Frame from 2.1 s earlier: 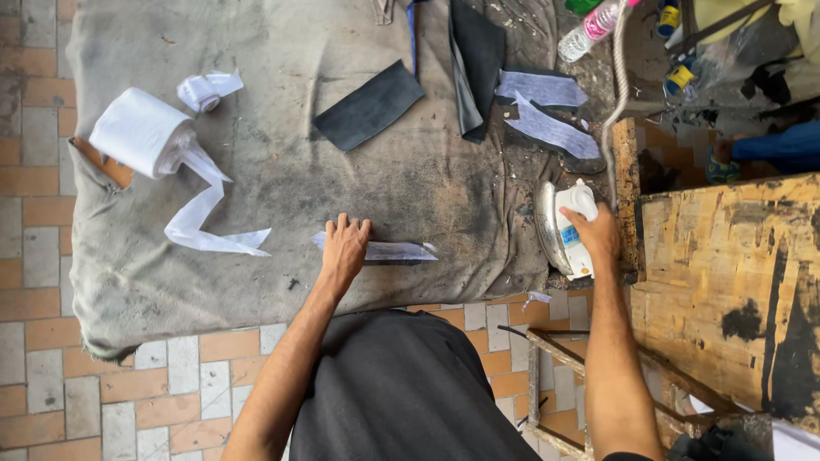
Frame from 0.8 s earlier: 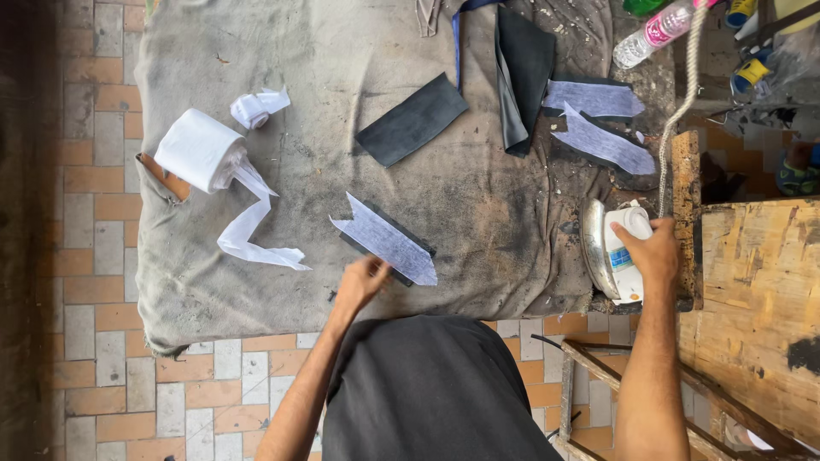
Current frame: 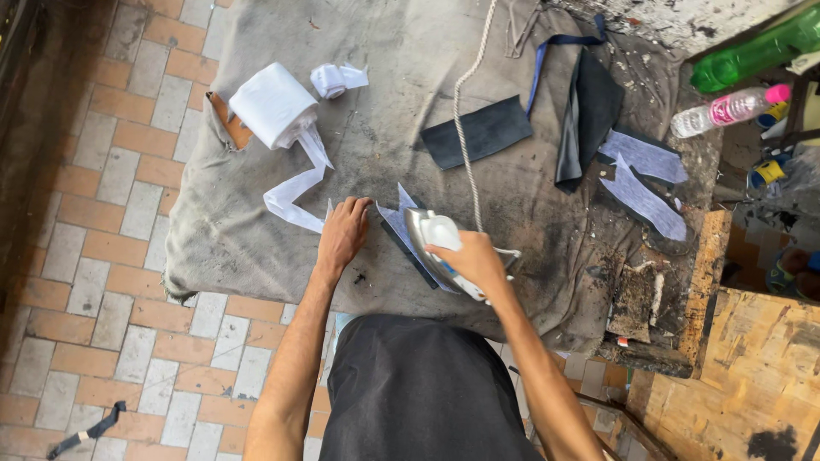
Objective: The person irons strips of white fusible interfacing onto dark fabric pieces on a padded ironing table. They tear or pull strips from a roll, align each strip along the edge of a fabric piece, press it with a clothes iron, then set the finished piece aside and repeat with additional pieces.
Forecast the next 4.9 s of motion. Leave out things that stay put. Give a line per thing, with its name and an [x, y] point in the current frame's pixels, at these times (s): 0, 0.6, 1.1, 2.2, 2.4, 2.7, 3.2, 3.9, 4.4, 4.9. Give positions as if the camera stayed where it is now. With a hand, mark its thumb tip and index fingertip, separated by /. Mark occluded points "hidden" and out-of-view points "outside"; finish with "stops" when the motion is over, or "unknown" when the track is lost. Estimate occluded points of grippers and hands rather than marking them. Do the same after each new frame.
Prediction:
white clothes iron: [442, 250] [417, 225] [415, 218] [426, 243] [456, 254] [576, 279] [639, 312] stops
small dark fabric piece with interfacing: [407, 238] [407, 238] [407, 238] [407, 238] [407, 238] [441, 249] [439, 262] [445, 262] [443, 263] [451, 267]
left hand: [368, 215]/[371, 201] [362, 220]/[377, 199] [362, 228]/[375, 203] [367, 212]/[381, 195] [378, 212]/[387, 199] [410, 214]/[437, 190] [419, 256]/[427, 250] [423, 260]/[412, 245] [421, 262]/[416, 255] [439, 260]/[434, 235]
right hand: [429, 249]/[446, 245] [411, 238]/[434, 248] [406, 235]/[418, 238] [413, 244]/[420, 237] [463, 263]/[458, 262] [567, 267]/[577, 279] [653, 288]/[651, 295] [594, 273]/[611, 262] [466, 242]/[477, 238] [474, 252]/[476, 245]

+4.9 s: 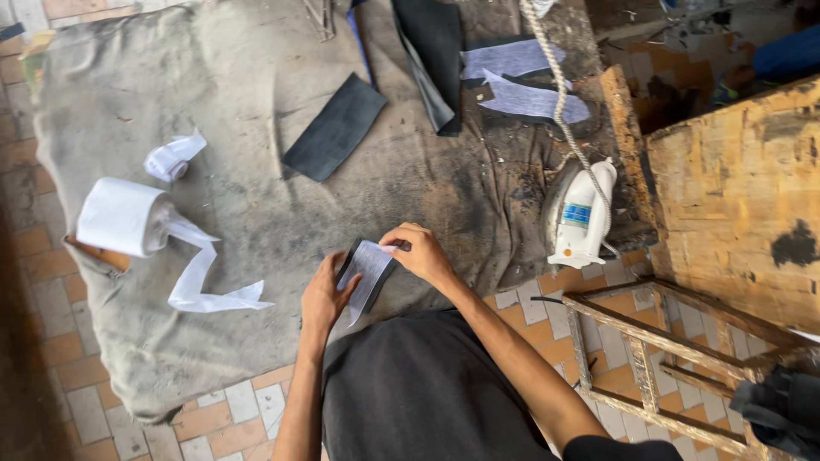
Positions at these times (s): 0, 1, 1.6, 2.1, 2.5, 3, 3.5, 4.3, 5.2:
small dark fabric piece with interfacing: [365, 275] [397, 258] [391, 268] [422, 218] [561, 59] stops
small dark rectangular fabric piece: [334, 127] [334, 127] [334, 127] [334, 127] [334, 127] [366, 173] [386, 253] stops
white interfacing strip trailing from a roll: [190, 282] [190, 282] [190, 282] [190, 282] [190, 282] [190, 282] [190, 282] [245, 289] [301, 271]
left hand: [360, 271]/[344, 251] [393, 263]/[389, 252] [381, 259]/[383, 259] [348, 290]/[341, 269] [357, 326]/[328, 298] [362, 318]/[332, 299] [262, 287]/[241, 270] [221, 291]/[218, 289] [224, 247]/[231, 231]
right hand: [383, 248]/[381, 241] [400, 277]/[405, 272] [401, 275]/[401, 270] [439, 201]/[443, 180] [458, 153]/[476, 143] [335, 238]/[329, 196] [367, 295]/[348, 271] [275, 310]/[263, 281] [399, 293]/[395, 285]

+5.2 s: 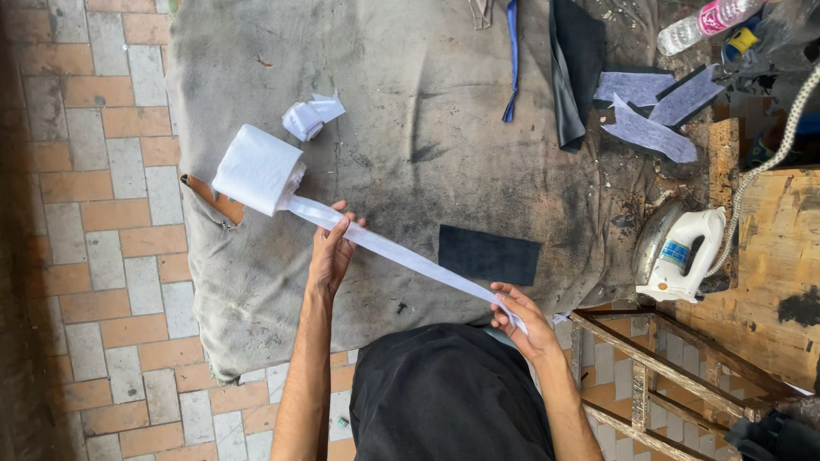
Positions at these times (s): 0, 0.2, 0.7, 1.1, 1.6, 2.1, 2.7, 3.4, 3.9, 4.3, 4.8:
white interfacing strip trailing from a roll: [404, 256] [408, 247] [407, 258] [413, 277] [450, 233] [454, 219] [451, 230] [421, 260] [452, 261] [456, 257] [443, 250]
left hand: [344, 220]/[343, 203] [354, 230]/[349, 212] [332, 215]/[328, 205] [362, 243]/[351, 231] [384, 228]/[384, 204] [410, 226]/[411, 206] [412, 235]/[411, 226] [410, 253]/[404, 243] [402, 249]/[393, 239] [400, 238]/[395, 232] [393, 228]/[383, 227]
right hand: [503, 296]/[494, 287] [516, 284]/[508, 278] [492, 284]/[492, 258] [513, 284]/[504, 257] [564, 272]/[537, 256] [568, 249]/[560, 235] [579, 227]/[574, 216] [465, 271]/[456, 258] [542, 270]/[543, 263] [551, 248]/[551, 236] [545, 242]/[573, 216]

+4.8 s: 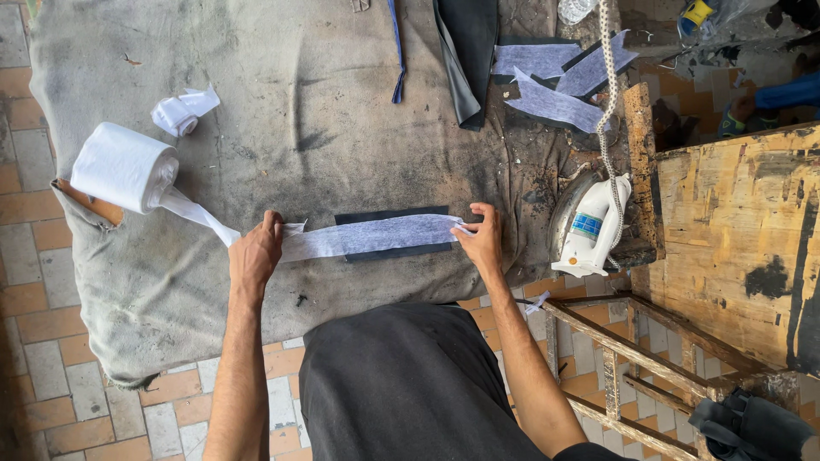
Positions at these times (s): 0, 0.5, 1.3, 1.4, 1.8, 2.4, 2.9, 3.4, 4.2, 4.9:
white clothes iron: [588, 227] [588, 227] [588, 227] [588, 227] [588, 227] [588, 227] [593, 226] [486, 234] [438, 231] [443, 235]
white interfacing strip trailing from a roll: [346, 239] [334, 241] [311, 241] [311, 242] [307, 240] [306, 241] [296, 241] [284, 238] [272, 243] [284, 254]
left hand: [282, 219]/[275, 219] [281, 227]/[280, 213] [341, 257]/[342, 237] [341, 257]/[342, 238] [328, 259]/[328, 232] [317, 263]/[318, 230] [323, 260]/[320, 226] [329, 256]/[322, 225] [309, 260]/[293, 241] [314, 272]/[301, 255]
right hand: [447, 224]/[471, 195] [451, 236]/[456, 210] [441, 216]/[447, 213] [442, 215]/[448, 213] [441, 214]/[447, 210] [450, 230]/[442, 222] [602, 187]/[632, 198] [483, 241]/[501, 227] [433, 251]/[437, 237] [433, 261]/[447, 246]

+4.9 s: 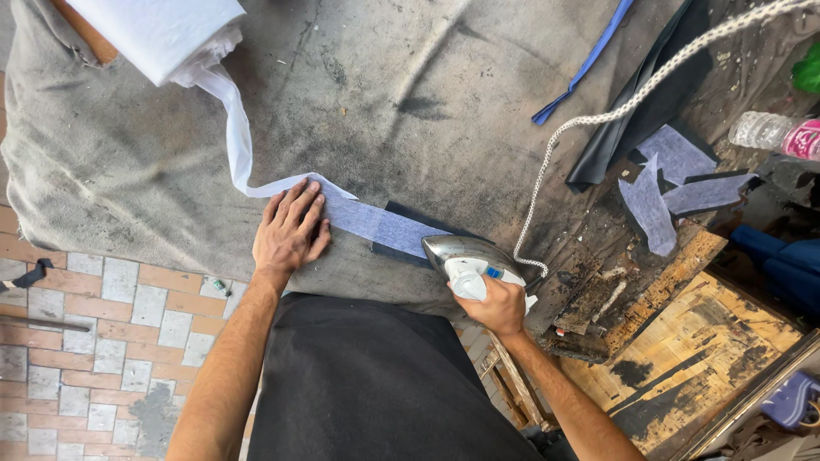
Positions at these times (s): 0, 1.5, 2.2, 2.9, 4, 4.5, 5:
white clothes iron: [474, 266] [411, 236] [415, 241] [415, 243] [430, 248] [457, 252] [457, 258]
white interfacing strip trailing from a roll: [301, 183] [288, 175] [260, 169] [198, 204] [206, 189] stops
left hand: [324, 222]/[320, 196] [330, 210]/[326, 180] [334, 215]/[319, 207] [297, 256]/[317, 224] [340, 263]/[362, 229] [366, 233]/[366, 206] [376, 228]/[387, 200]
right hand: [451, 289]/[472, 281] [395, 251]/[424, 237] [391, 256]/[403, 243] [385, 251]/[402, 241] [416, 264]/[447, 255] [430, 254]/[455, 246] [430, 263]/[450, 257]

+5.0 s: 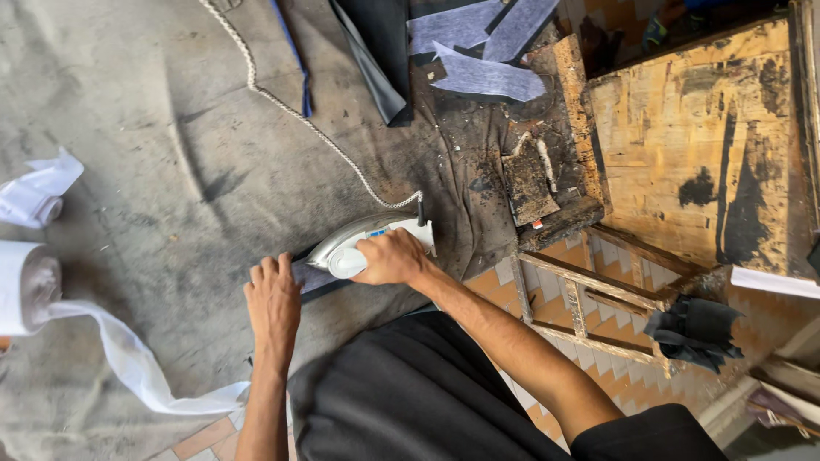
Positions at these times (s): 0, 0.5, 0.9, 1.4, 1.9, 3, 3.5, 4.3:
white clothes iron: [365, 250] [367, 247] [439, 231] [545, 198] stops
small dark rectangular fabric piece: [314, 275] [312, 276] [346, 259] [359, 277] [398, 308] [511, 76] stops
large dark tapered fabric piece: [378, 49] [378, 49] [378, 49] [378, 49] [378, 49] [357, 37] [366, 254] [238, 50]
large dark tapered fabric piece: hidden hidden hidden hidden hidden [348, 71] [326, 183] [356, 255]
left hand: [302, 283]/[287, 257] [291, 270]/[279, 258] [290, 270]/[281, 262] [320, 296]/[313, 286] [372, 344]/[371, 326] [317, 332]/[279, 290] [309, 258]/[296, 249] [321, 236]/[345, 242]
right hand: [350, 272]/[362, 254] [341, 283]/[370, 253] [435, 247]/[450, 221] [542, 165]/[562, 172] [405, 304]/[396, 292] [334, 114]/[340, 100] [387, 250]/[390, 237] [368, 315]/[367, 308]

